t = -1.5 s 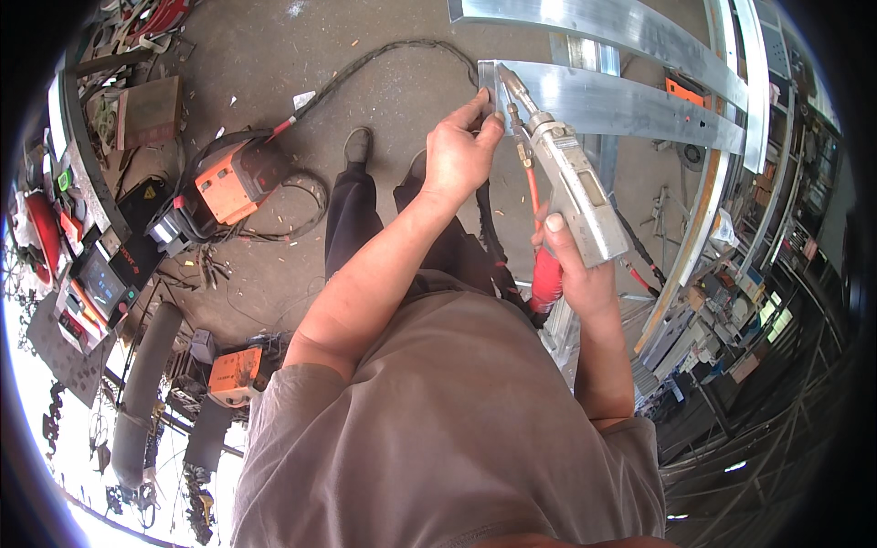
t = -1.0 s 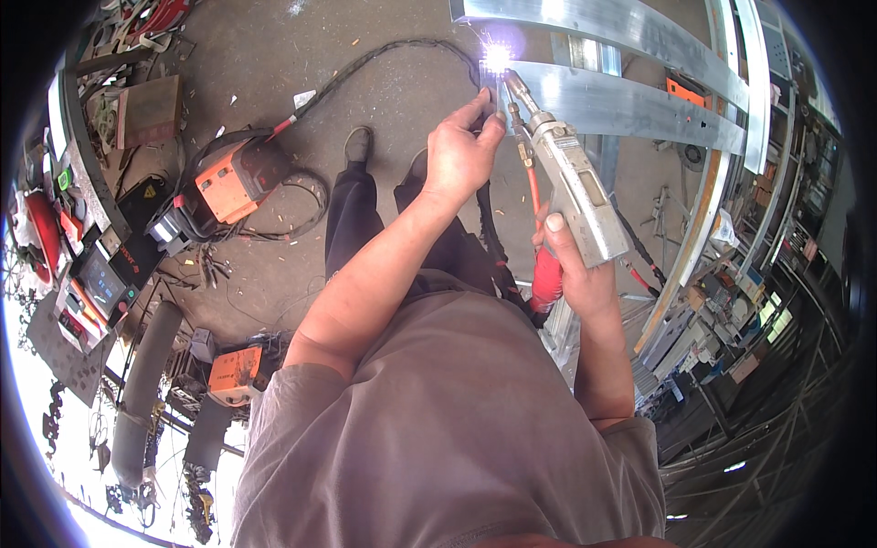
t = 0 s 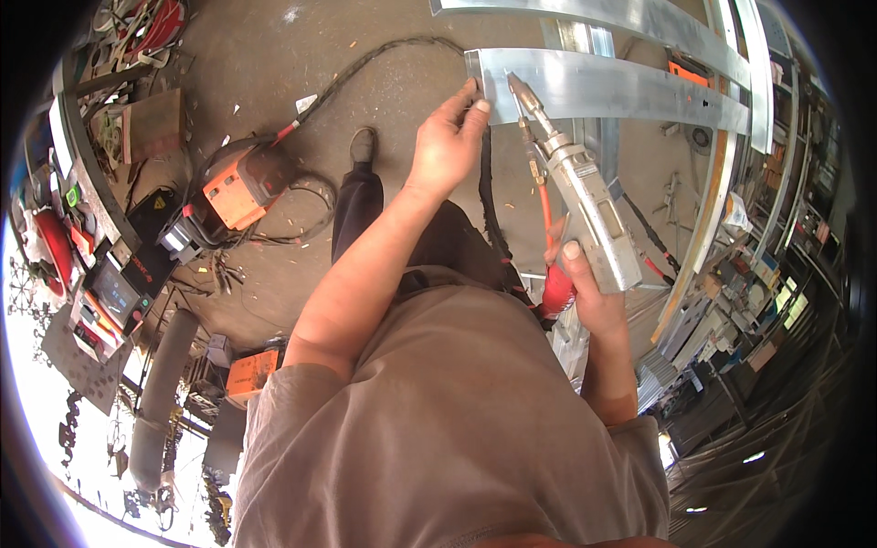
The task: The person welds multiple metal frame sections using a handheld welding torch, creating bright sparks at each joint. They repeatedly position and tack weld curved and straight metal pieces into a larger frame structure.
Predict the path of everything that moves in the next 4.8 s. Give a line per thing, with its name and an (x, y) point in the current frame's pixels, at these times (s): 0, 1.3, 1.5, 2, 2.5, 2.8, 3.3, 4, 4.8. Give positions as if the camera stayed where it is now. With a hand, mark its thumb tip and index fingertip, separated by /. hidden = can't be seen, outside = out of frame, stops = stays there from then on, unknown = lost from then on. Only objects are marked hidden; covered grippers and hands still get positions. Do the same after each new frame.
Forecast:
silver welding torch with red handle: (582, 195) (549, 238) (547, 238) (550, 246) (615, 225) (664, 282) (630, 310) (488, 212) (477, 196)
left hand: (483, 107)/(468, 86) (512, 233)/(523, 240) (510, 237)/(524, 246) (513, 249)/(523, 260) (506, 375)/(499, 367) (581, 387)/(571, 410) (554, 380)/(562, 400) (458, 240)/(455, 210) (460, 227)/(446, 195)
right hand: (568, 245)/(559, 225) (535, 279)/(548, 231) (534, 279)/(547, 232) (535, 291)/(546, 247) (581, 266)/(579, 235) (658, 276)/(640, 244) (612, 321)/(603, 297) (478, 247)/(497, 211) (463, 225)/(487, 194)

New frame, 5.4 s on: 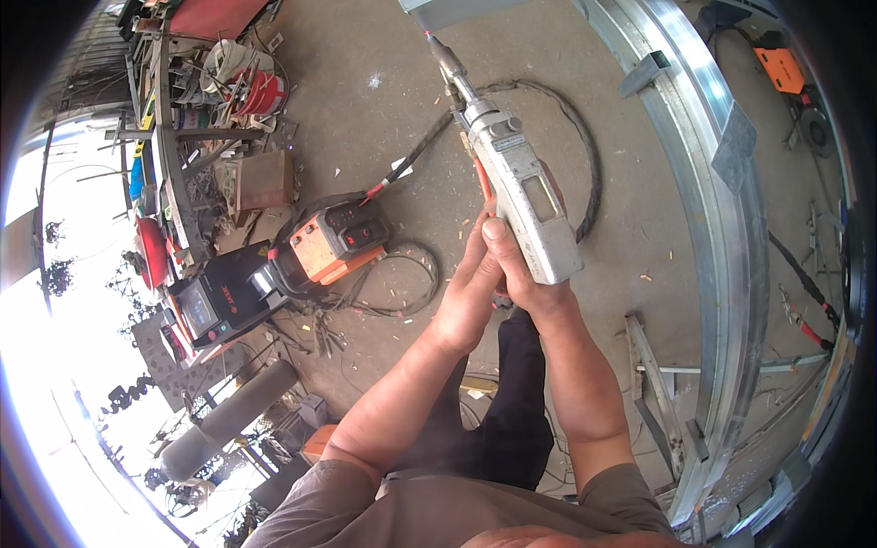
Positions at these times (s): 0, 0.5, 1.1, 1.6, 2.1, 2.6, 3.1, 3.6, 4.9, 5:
silver welding torch with red handle: (517, 182) (516, 182) (515, 182) (518, 183) (628, 325) (758, 376) (590, 11) outside outside outside
left hand: (494, 237)/(492, 204) (493, 238)/(493, 206) (492, 237)/(491, 206) (495, 235)/(494, 207) (579, 370)/(586, 326) (687, 472)/(700, 376) (678, 378)/(667, 320) (644, 278)/(653, 256) (631, 257)/(648, 248) (632, 249)/(649, 244)
right hand: (485, 224)/(516, 162) (482, 227)/(509, 166) (482, 224)/(507, 167) (489, 225)/(491, 202) (596, 376)/(601, 331) (711, 457)/(752, 376) outside/(538, 13) outside outside/(455, 10) outside/(453, 9)

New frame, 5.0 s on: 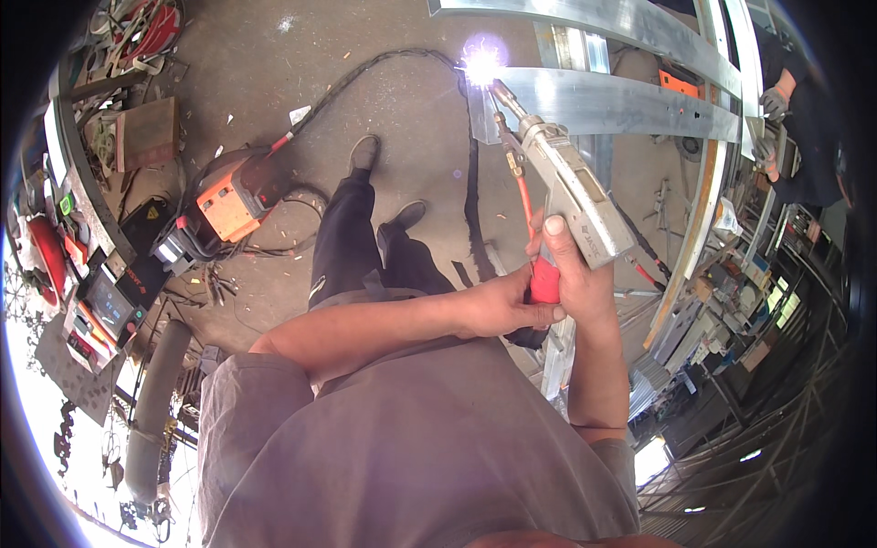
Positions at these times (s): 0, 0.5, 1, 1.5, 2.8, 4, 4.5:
silver welding torch with red handle: (565, 184) (564, 187) (564, 192) (564, 197) (564, 215) (562, 227) (561, 233)
left hand: (564, 314)/(557, 291) (560, 317)/(556, 296) (560, 321)/(557, 298) (558, 324)/(554, 305) (554, 335)/(551, 320) (552, 349)/(544, 319) (550, 352)/(540, 323)
right hand: (552, 220)/(540, 218) (551, 224)/(540, 223) (547, 230)/(539, 228) (550, 235)/(539, 237) (547, 251)/(538, 244) (545, 265)/(535, 263) (543, 271)/(535, 266)

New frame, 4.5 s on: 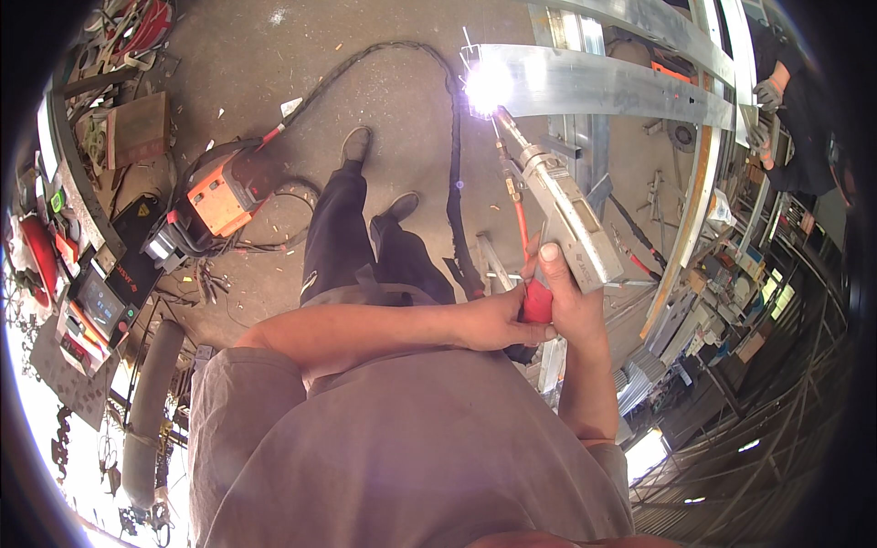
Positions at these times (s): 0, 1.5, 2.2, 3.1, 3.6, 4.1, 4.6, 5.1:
silver welding torch with red handle: (562, 211) (560, 227) (591, 266) (629, 327) (649, 266) (659, 184) (665, 171) (673, 176)
small rectangular metal plate: (599, 192) (599, 192) (599, 192) (592, 187) (639, 113) outside outside outside
left hand: (554, 335)/(542, 307) (542, 344)/(538, 324) (544, 362)/(549, 311) (577, 197)/(556, 174) (602, 112)/(601, 100) outside outside outside
right hand: (546, 247)/(537, 244) (543, 263)/(532, 264) (568, 308)/(551, 291) (615, 343)/(612, 320) (630, 287)/(625, 269) (638, 208)/(626, 187) (646, 200)/(632, 179) (655, 201)/(641, 181)

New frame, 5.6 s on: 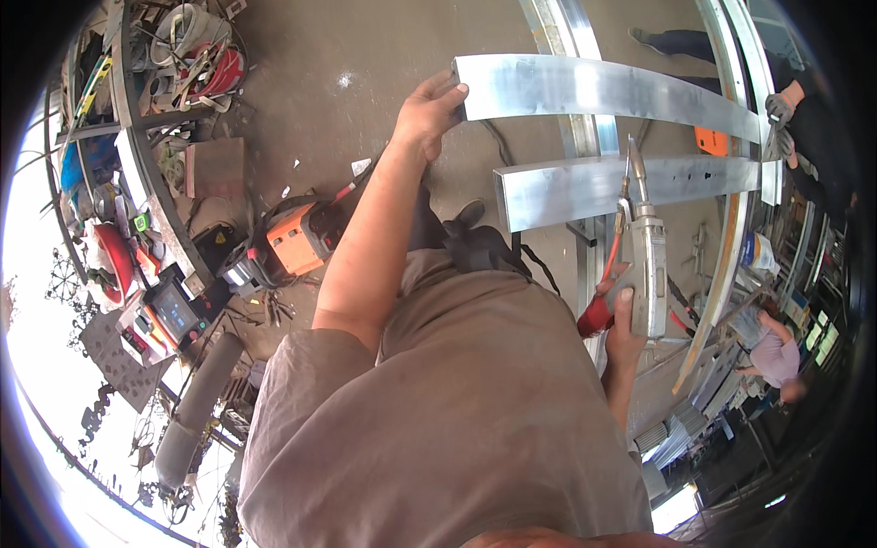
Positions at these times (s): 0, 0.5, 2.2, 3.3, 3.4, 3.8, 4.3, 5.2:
silver welding torch with red handle: (647, 260) (642, 250) (543, 141) (538, 142) (537, 141) (532, 138) (530, 139) (545, 151)
left hand: (464, 86)/(449, 78) (467, 88)/(452, 80) (478, 94)/(464, 90) stops
right hand: (627, 287)/(622, 268) (622, 279)/(615, 259) (526, 170)/(530, 165) (520, 169)/(525, 162) (518, 168)/(523, 160) (513, 165)/(517, 161) (509, 167)/(516, 162) (522, 182)/(529, 171)

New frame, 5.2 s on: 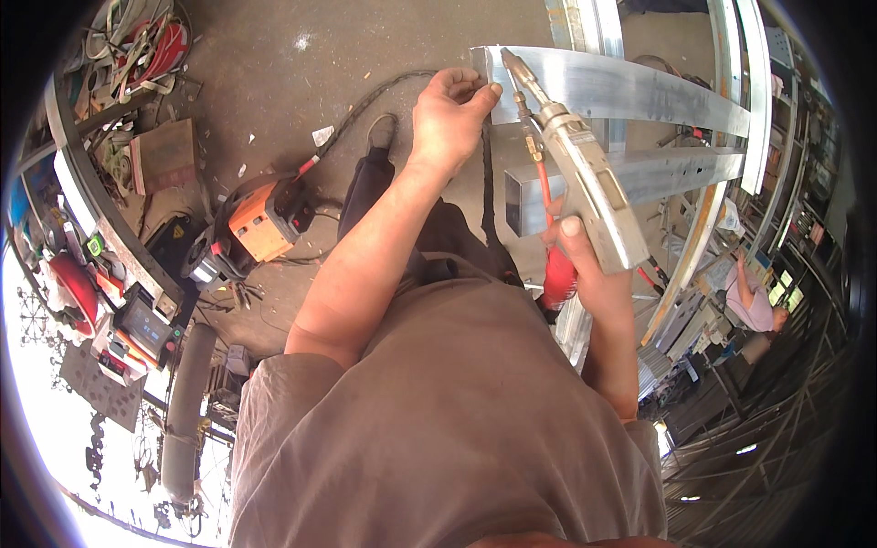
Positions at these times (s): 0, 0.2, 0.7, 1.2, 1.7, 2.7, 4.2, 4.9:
silver welding torch with red handle: (586, 181) (591, 200) (570, 241) (566, 240) (563, 241) (574, 270) (472, 217) (476, 214)
left hand: (498, 90)/(472, 76) (498, 88)/(473, 76) (472, 99)/(470, 96) (471, 108)/(476, 119) (452, 155)/(452, 163) (389, 207)/(378, 210) (450, 219)/(443, 186) (452, 215)/(444, 183)
right hand: (563, 218)/(562, 195) (572, 241)/(571, 217) (553, 272)/(558, 245) (545, 274)/(553, 240) (542, 274)/(552, 241) (557, 299)/(554, 272) (450, 242)/(479, 204) (452, 240)/(470, 208)

